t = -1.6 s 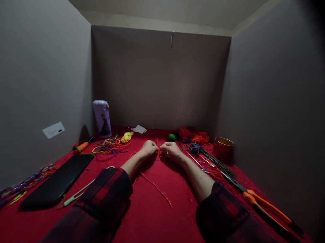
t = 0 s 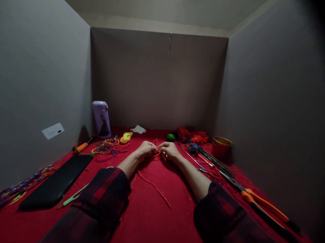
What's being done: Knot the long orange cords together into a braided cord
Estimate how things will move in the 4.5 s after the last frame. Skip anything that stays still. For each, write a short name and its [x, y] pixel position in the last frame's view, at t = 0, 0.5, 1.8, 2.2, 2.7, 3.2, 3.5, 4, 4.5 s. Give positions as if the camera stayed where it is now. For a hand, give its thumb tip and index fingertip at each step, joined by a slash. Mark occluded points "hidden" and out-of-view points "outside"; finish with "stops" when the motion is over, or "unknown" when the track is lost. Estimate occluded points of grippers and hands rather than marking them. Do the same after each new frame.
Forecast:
right hand: [161, 150]/[158, 149] [162, 146]/[159, 147] [160, 144]/[164, 148] [164, 139]/[166, 146] [163, 142]/[168, 146] [165, 141]/[165, 145] [160, 143]/[157, 148] [171, 137]/[168, 138] [159, 141]/[158, 148]

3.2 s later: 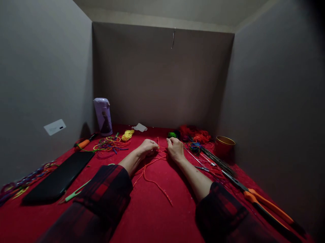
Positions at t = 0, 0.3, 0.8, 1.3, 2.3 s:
right hand: [167, 139]/[167, 143] [161, 141]/[159, 146] [173, 135]/[170, 136] [161, 139]/[160, 145] [160, 148]/[161, 152]

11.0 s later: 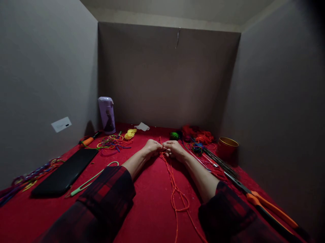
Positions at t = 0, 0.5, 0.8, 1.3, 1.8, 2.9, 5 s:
long orange cords: [168, 164] [168, 164] [167, 163] [172, 154] [168, 159] [157, 165] [163, 167]
right hand: [163, 145]/[164, 148] [162, 146]/[164, 148] [162, 145]/[166, 149] [174, 138]/[178, 141] [161, 149]/[162, 157] [155, 201]/[155, 215] unknown

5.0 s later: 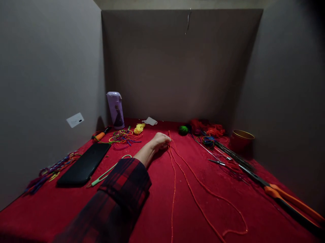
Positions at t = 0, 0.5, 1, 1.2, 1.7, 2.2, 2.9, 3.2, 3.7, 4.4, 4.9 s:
long orange cords: [175, 160] [176, 161] [175, 160] [175, 159] [175, 161] [168, 160] [168, 158] stops

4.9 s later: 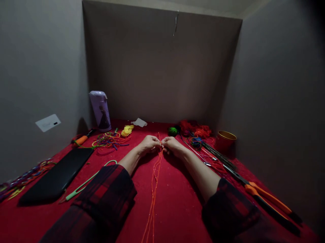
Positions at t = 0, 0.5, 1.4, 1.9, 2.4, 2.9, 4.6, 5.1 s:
long orange cords: [159, 161] [159, 159] [162, 153] [161, 151] [162, 151] [162, 146] stops
left hand: [162, 145]/[160, 145] [162, 147]/[159, 146] [159, 146]/[160, 147] [160, 144]/[160, 146] [162, 144]/[161, 143] [161, 136]/[163, 137] [161, 135]/[160, 140] [161, 135]/[161, 140]
right hand: [162, 145]/[163, 146] [161, 141]/[163, 146] [160, 140]/[161, 144] [160, 138]/[161, 143] stops

